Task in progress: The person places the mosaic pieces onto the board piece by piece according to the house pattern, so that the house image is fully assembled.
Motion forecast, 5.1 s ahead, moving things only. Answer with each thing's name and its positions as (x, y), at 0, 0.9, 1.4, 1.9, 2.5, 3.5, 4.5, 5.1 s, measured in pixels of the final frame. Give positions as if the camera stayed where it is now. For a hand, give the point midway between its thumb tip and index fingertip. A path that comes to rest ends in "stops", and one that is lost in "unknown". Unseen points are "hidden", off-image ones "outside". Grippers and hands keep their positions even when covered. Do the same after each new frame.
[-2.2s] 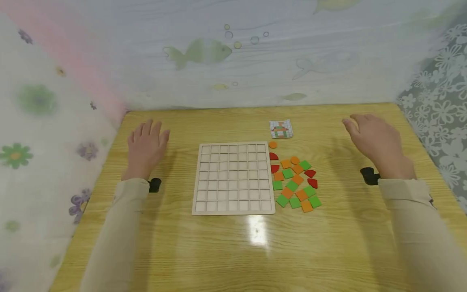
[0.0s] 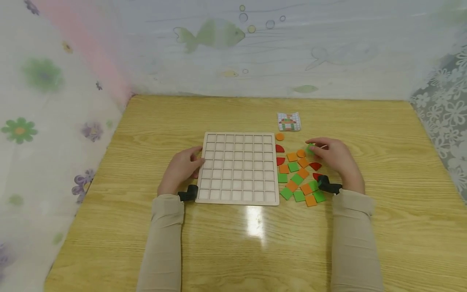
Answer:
green square tile: (310, 150) (251, 163) (235, 174) (218, 192) stops
right hand: (305, 145) (248, 161) (233, 171) (216, 190) (217, 191) (252, 168) (290, 164) (290, 165)

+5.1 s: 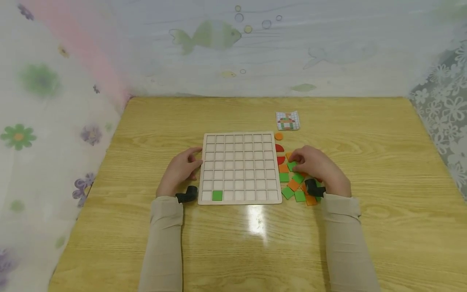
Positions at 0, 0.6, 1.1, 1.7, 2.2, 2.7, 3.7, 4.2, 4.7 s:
green square tile: (292, 166) (292, 168) (288, 166) (267, 165) (240, 175) (226, 180) (217, 185) stops
right hand: (289, 165) (288, 167) (284, 161) (262, 161) (237, 172) (223, 176) (216, 185) (215, 182) (219, 183)

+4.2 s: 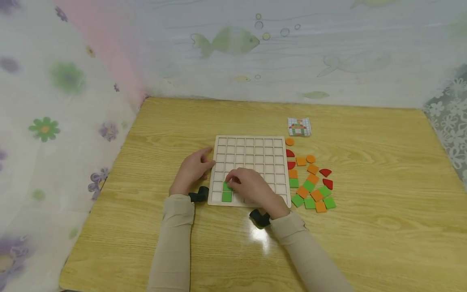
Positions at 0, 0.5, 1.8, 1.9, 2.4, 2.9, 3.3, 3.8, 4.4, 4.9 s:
green square tile: (294, 183) (294, 183) (294, 183) (294, 183) (294, 183) (294, 185) (296, 183) (292, 169) (267, 164) (247, 163)
right hand: (225, 183) (230, 184) (280, 178) (284, 178) (293, 184) (291, 187) (292, 185) (287, 171) (263, 167) (242, 164)

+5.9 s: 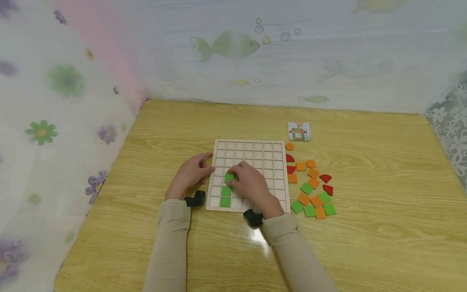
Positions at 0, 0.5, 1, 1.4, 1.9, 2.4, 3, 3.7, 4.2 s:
right hand: (225, 179) (223, 180) (223, 181) (225, 180) (225, 179) (234, 178) (251, 182) (283, 181) (298, 185)

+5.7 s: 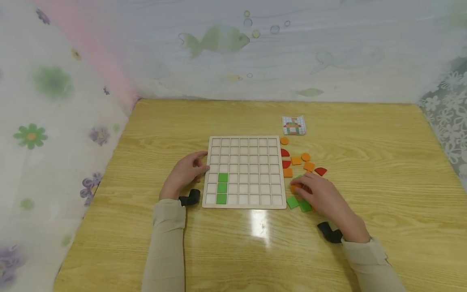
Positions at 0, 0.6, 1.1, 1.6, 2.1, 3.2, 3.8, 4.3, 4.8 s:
orange square tile: (295, 189) (275, 185) (253, 189) (237, 193) (230, 199) stops
right hand: (290, 189) (270, 184) (250, 187) (234, 190) (229, 197) (236, 189) (258, 176) (276, 170) (284, 173)

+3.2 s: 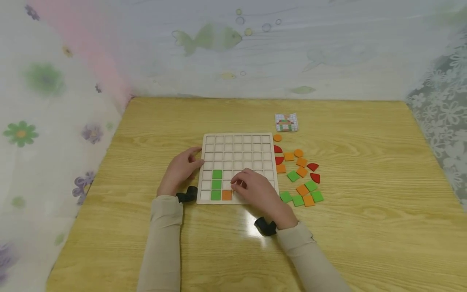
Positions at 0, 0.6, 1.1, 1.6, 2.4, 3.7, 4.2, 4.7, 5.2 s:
orange square tile: (281, 169) (281, 169) (281, 169) (281, 169) (282, 169) (256, 177) (241, 188) (237, 194) (237, 194)
right hand: (230, 186) (252, 172) (269, 166) (277, 169) (278, 169) (253, 175) (239, 186) (234, 191) (236, 191)

